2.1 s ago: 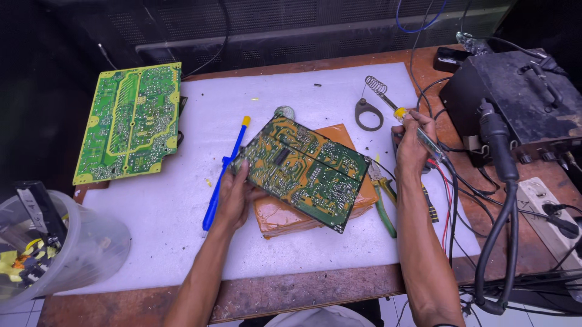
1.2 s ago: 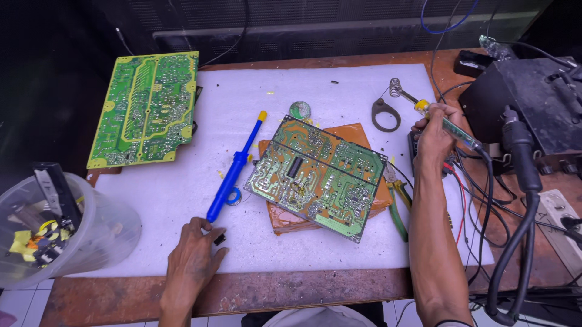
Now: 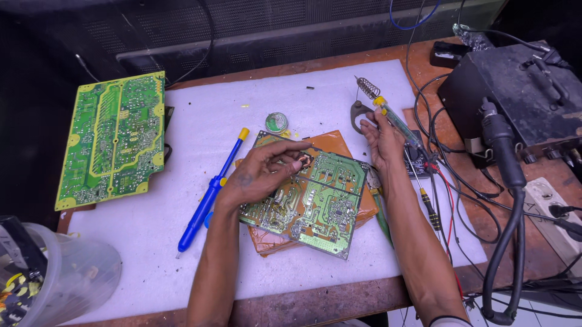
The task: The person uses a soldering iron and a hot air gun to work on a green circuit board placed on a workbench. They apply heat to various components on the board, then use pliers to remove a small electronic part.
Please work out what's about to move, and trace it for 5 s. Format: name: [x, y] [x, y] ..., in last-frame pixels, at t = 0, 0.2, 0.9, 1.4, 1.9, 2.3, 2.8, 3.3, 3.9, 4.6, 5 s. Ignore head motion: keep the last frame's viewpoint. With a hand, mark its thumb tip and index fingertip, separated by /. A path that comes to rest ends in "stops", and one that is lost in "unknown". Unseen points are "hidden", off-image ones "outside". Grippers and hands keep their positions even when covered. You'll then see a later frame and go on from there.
small black component with copper coil: [305, 160] [306, 162] [301, 158] [300, 162] [294, 170] [296, 176] [293, 178] [292, 181] [296, 194] [300, 193] [303, 195]
pliers with green and yellow handles: [376, 193] [376, 193] [376, 193] [376, 193] [376, 193] [376, 193] [383, 198] [406, 185] [304, 160] stops
left hand: [302, 165]/[309, 144] [303, 168]/[308, 151] [298, 164]/[300, 147] [299, 174]/[298, 154] [300, 183]/[295, 157] [301, 179]/[297, 170] [303, 181]/[299, 177] [296, 195]/[300, 175] [304, 205]/[295, 184] [308, 206]/[306, 183] [309, 209]/[306, 187]
right hand: [377, 110]/[370, 115] [371, 110]/[361, 119] [304, 169]/[304, 149] [302, 169]/[304, 159] [319, 173]/[321, 156] [323, 239]/[323, 231] [367, 234]/[382, 209] [411, 221]/[410, 211] [306, 189]/[315, 178] [308, 198]/[309, 186] [308, 198]/[305, 190]

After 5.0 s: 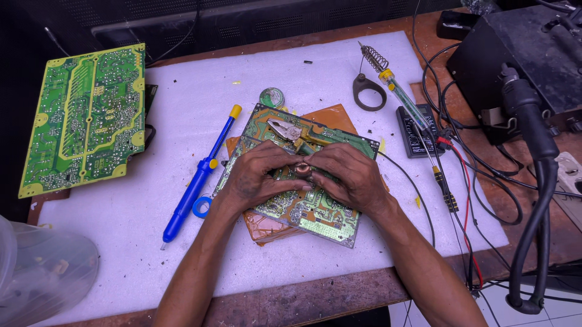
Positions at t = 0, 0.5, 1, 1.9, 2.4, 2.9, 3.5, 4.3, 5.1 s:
small black component with copper coil: [302, 169] [305, 165] [305, 165] [305, 169] [303, 170] [302, 169] [303, 171] [256, 127] [257, 129]
pliers with green and yellow handles: [303, 137] [302, 137] [303, 137] [302, 136] [302, 137] [303, 137] [303, 138] [328, 129] [314, 140]
left hand: [309, 185]/[305, 160] [307, 173]/[303, 162] [308, 171]/[306, 158] [310, 178]/[305, 157] [307, 183]/[296, 162] [308, 182]/[297, 162] [310, 186]/[302, 165] [254, 126]/[259, 115] [265, 130]/[263, 115]
right hand: [308, 172]/[305, 163] [311, 167]/[307, 158] [310, 168]/[306, 158] [310, 175]/[308, 166] [311, 174]/[305, 161] [313, 173]/[305, 161] [313, 170]/[306, 162] [324, 155]/[344, 149] [309, 157]/[324, 157]

